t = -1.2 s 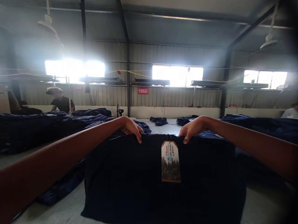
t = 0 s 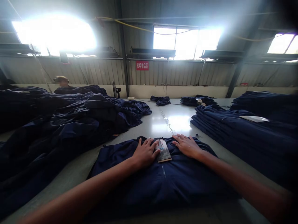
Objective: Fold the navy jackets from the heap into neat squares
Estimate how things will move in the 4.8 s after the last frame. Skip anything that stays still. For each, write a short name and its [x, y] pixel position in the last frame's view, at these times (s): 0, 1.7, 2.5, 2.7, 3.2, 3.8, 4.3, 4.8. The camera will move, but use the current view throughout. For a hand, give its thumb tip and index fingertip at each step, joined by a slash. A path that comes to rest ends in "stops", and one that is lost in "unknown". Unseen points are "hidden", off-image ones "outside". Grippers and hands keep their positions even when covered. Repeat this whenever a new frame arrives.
folded navy jacket with hang tag: [161, 171] [161, 173] [161, 173] [161, 173] [161, 173] [161, 173] [160, 174] [160, 178]
left hand: [161, 149]/[160, 140] [114, 174]/[121, 162] [116, 164]/[121, 153] [116, 166]/[121, 155] [120, 169]/[125, 156] [120, 165]/[120, 161] [112, 164]/[102, 163] [117, 159]/[115, 150]
right hand: [174, 142]/[172, 136] [195, 157]/[191, 150] [203, 160]/[196, 151] [202, 164]/[195, 155] [206, 161]/[197, 153] [207, 155]/[204, 143] [206, 158]/[208, 149] [211, 161]/[210, 158]

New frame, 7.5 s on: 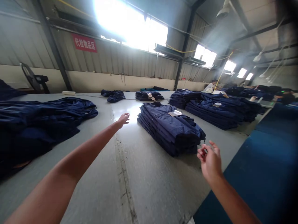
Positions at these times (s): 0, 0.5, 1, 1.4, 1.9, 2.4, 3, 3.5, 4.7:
navy hooded zip jacket: hidden hidden outside outside outside outside outside outside [121, 158]
left hand: [131, 114]/[130, 114] [31, 147]/[38, 145] outside outside outside outside outside/[3, 180] outside [60, 188]/[60, 173]
right hand: [202, 144]/[209, 142] [98, 138]/[107, 130] outside outside [33, 168]/[24, 177] [38, 160]/[25, 156] outside outside [152, 157]/[151, 153]

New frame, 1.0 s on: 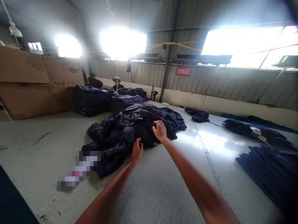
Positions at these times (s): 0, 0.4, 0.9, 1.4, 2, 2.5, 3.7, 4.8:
navy hooded zip jacket: [151, 124] [149, 123] [154, 129] [154, 134] [151, 134] [152, 134] [223, 194] [239, 201]
left hand: [141, 141]/[142, 138] [142, 144]/[142, 138] [148, 147]/[151, 144] [147, 146]/[155, 141] [151, 150]/[154, 144] [146, 146]/[150, 139] [175, 173]/[175, 161] [146, 120]/[142, 119]
right hand: [154, 127]/[153, 123] [154, 117]/[152, 114] [167, 148]/[162, 149] [175, 147]/[171, 140] [137, 119]/[137, 114] [151, 126]/[150, 126] outside [221, 213]/[214, 198]

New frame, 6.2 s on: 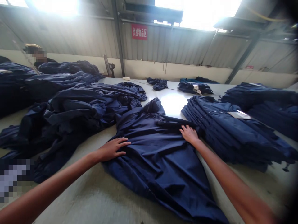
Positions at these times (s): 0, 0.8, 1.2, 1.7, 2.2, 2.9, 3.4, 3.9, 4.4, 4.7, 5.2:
navy hooded zip jacket: [156, 149] [154, 141] [157, 152] [147, 149] [144, 145] [134, 131] [137, 133] [141, 135] [131, 139] [133, 139] [142, 139]
left hand: [127, 151]/[132, 144] [129, 147]/[128, 148] [119, 172]/[135, 153] [133, 137]/[142, 131] [134, 134]/[143, 133] [115, 126]/[119, 122] [135, 138]/[136, 126] [142, 138]/[144, 126] [116, 140]/[109, 141] [142, 144]/[144, 127] [156, 136]/[158, 129]
right hand: [180, 130]/[181, 126] [192, 185]/[181, 177] [187, 136]/[190, 132] [162, 115]/[159, 115] [164, 142]/[165, 145] [181, 132]/[180, 128] [166, 136]/[165, 132] [166, 135]/[165, 132] [164, 141]/[160, 140] [164, 141]/[161, 137] [173, 133]/[172, 130]

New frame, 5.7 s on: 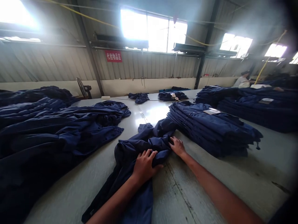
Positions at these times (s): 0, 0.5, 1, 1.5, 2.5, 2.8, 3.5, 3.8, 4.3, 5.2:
navy hooded zip jacket: [140, 159] [135, 171] [126, 167] [120, 164] [130, 174] [131, 174] [132, 162] [132, 165] [138, 182] [141, 181]
left hand: [161, 164]/[157, 150] [157, 164]/[151, 155] [143, 157]/[138, 149] [132, 151]/[127, 143] [119, 136]/[127, 142] [127, 154]/[129, 151] [94, 148]/[97, 141] [107, 194]/[110, 178] [132, 172]/[135, 159] [136, 157]/[138, 149]
right hand: [168, 141]/[167, 138] [178, 138]/[177, 127] [171, 114]/[168, 114] [144, 119]/[143, 114] [153, 147]/[153, 147] [152, 149]/[150, 143] [166, 123]/[168, 115] [176, 133]/[180, 127] [170, 127]/[167, 124] [165, 142]/[165, 139]

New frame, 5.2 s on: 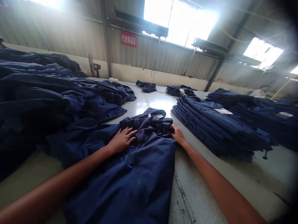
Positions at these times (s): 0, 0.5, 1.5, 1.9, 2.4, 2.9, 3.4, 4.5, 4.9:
navy hooded zip jacket: [135, 162] [135, 161] [137, 162] [142, 154] [139, 147] [136, 153] [140, 136] [140, 140] [140, 138]
left hand: [136, 138]/[138, 131] [135, 139]/[138, 133] [135, 141]/[139, 134] [135, 138]/[138, 131] [137, 141]/[140, 136] [136, 130]/[138, 126] [141, 159]/[141, 146] [127, 162]/[128, 161] [131, 178]/[131, 157]
right hand: [167, 132]/[167, 129] [191, 123]/[197, 116] [155, 117]/[153, 115] [137, 113]/[140, 111] [132, 100]/[129, 101] [157, 143]/[152, 139] [156, 129]/[155, 127] [137, 186]/[130, 170] [150, 151]/[151, 152]

